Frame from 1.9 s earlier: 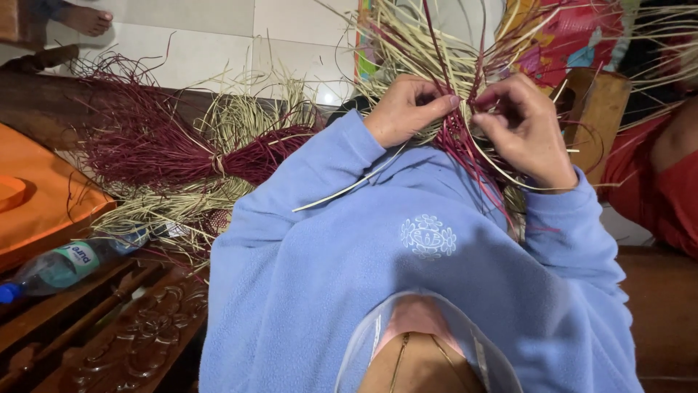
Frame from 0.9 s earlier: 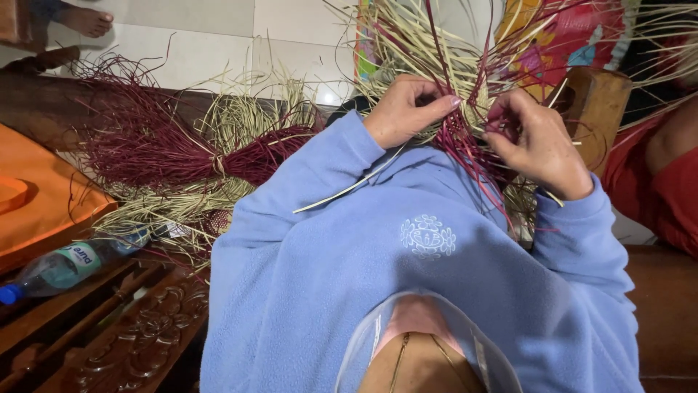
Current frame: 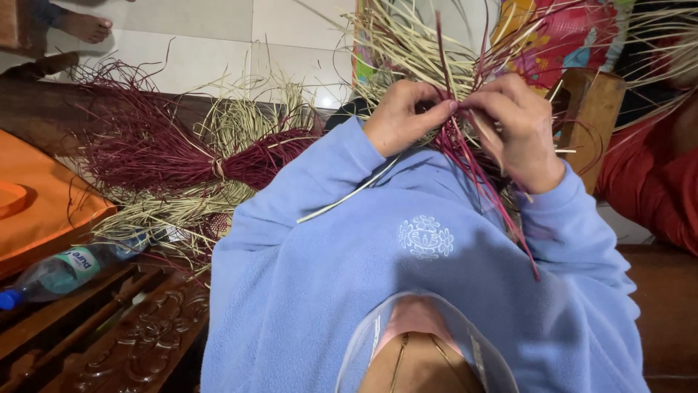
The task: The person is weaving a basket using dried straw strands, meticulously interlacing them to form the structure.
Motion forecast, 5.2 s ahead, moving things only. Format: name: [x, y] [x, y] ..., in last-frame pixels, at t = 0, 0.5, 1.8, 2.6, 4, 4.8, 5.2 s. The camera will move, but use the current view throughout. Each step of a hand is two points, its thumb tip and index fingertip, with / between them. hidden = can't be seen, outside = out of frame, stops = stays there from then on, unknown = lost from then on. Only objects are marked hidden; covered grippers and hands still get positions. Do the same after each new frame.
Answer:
partly woven straw basket: [460, 118] [455, 112] [461, 103] [461, 101] [446, 105] [449, 111] [447, 110]
left hand: [459, 103]/[451, 110] [446, 101]/[441, 106] [443, 103]/[438, 107] [457, 99]/[448, 106] [428, 91]/[429, 96] [439, 100]/[435, 110] [436, 99]/[444, 107]
right hand: [465, 108]/[462, 102] [458, 97]/[459, 93] [533, 30]/[537, 23] [473, 105]/[477, 105] [449, 101]/[459, 90] [449, 91]/[452, 78] [451, 91]/[450, 88]

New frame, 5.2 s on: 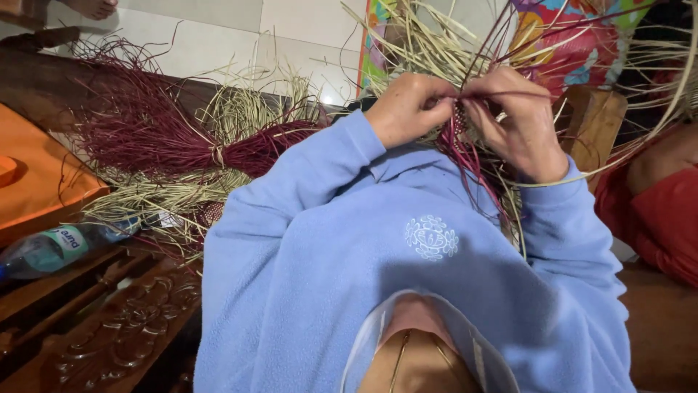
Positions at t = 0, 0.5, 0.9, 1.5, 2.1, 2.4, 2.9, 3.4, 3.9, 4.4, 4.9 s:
partly woven straw basket: [458, 114] [459, 115] [460, 116] [462, 118] [462, 115] [466, 112] [469, 107] [472, 103] [472, 106] [460, 108] [469, 111]
left hand: [447, 102]/[454, 111] [451, 95]/[449, 92] [450, 105]/[457, 109] [460, 111]/[460, 109] [455, 100]/[456, 105] [462, 104]/[456, 109] [448, 99]/[446, 92] [474, 107]/[467, 116] [468, 111]/[466, 108] [445, 82]/[438, 112] [434, 77]/[425, 82]
right hand: [464, 94]/[464, 91] [464, 95]/[464, 92] [464, 96]/[463, 94] [469, 101]/[462, 99] [463, 107]/[461, 107] [466, 111]/[463, 108] [435, 150]/[481, 146] [450, 139]/[468, 143] [485, 138]/[491, 120] [439, 142]/[461, 137] [516, 90]/[492, 86]

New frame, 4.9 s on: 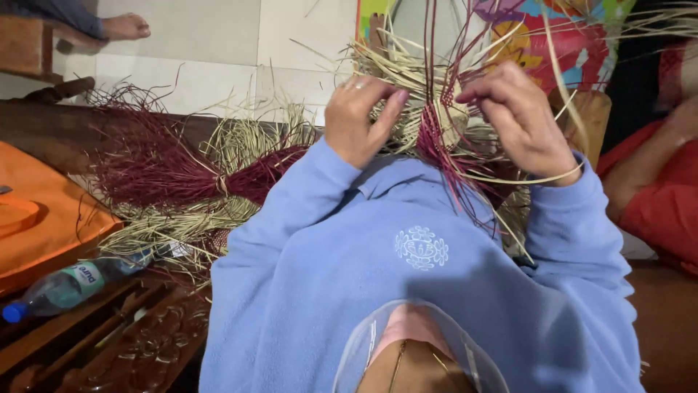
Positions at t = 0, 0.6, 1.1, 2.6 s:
partly woven straw basket: [445, 122] [437, 122] [439, 123] [453, 109]
left hand: [406, 95]/[401, 100] [426, 112]/[422, 112] [344, 88]/[348, 90] [401, 145]/[399, 142]
right hand: [486, 100]/[462, 98] [443, 110]/[433, 92] [468, 109]/[465, 106] [487, 106]/[487, 103]

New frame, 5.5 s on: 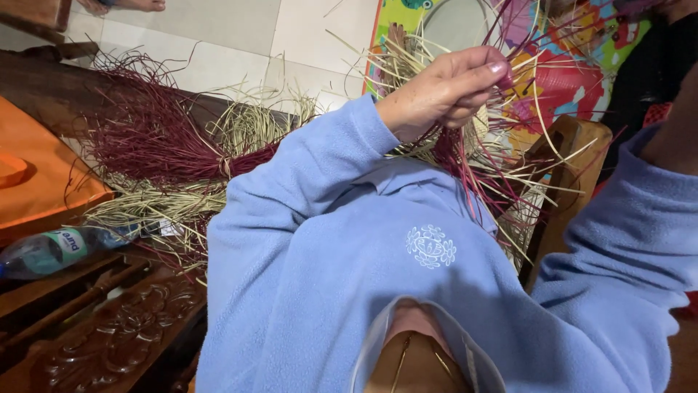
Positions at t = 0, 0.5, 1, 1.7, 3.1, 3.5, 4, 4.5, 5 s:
left hand: [502, 69]/[501, 84] [485, 65]/[486, 78] [400, 83]/[396, 92] [465, 121]/[454, 117] [463, 132]/[455, 132] [448, 124]/[442, 129] [452, 124]/[446, 131] [455, 135]/[445, 138] [457, 129]/[445, 131]

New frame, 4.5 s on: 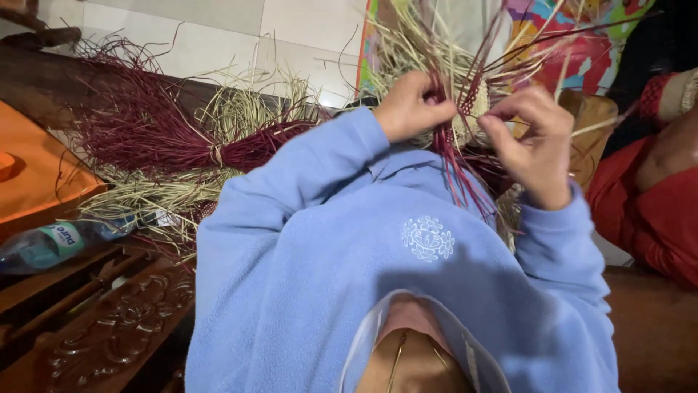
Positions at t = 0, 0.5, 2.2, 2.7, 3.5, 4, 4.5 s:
partly woven straw basket: [460, 107] [458, 99] [476, 111] [471, 117] stops
left hand: [452, 108]/[442, 112] [454, 102]/[442, 104] [467, 107]/[451, 109] [475, 103]/[463, 114] [478, 96]/[476, 116] [479, 104]/[465, 119] [465, 107]/[465, 117]
right hand: [481, 113]/[489, 121] [441, 119]/[437, 125] [611, 178]/[644, 166] [474, 114]/[487, 113] [479, 122]/[482, 114] stops

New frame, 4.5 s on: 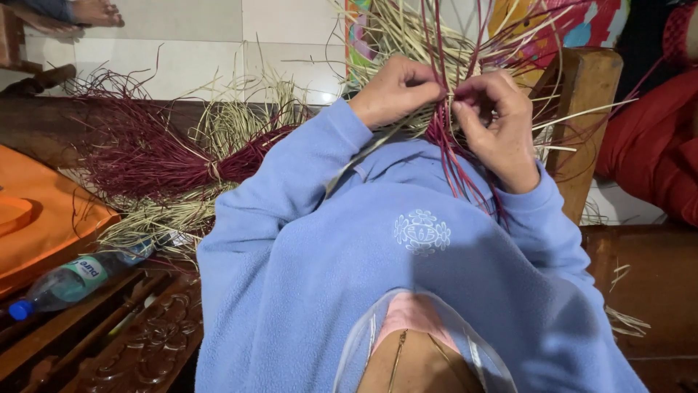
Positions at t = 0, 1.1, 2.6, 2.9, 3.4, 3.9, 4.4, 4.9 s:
left hand: [444, 89]/[447, 101] [451, 88]/[405, 97] [449, 98]/[450, 97] [454, 104]/[449, 103] [443, 102]/[443, 106] [445, 106]/[439, 109] [445, 105]/[443, 108] [446, 106]/[432, 114]
right hand: [455, 103]/[458, 94] [449, 102]/[448, 94] [455, 105]/[463, 111] [456, 113]/[464, 121] [450, 126]/[454, 129] [459, 111]/[456, 103] [456, 112]/[453, 92] [450, 116]/[452, 102]

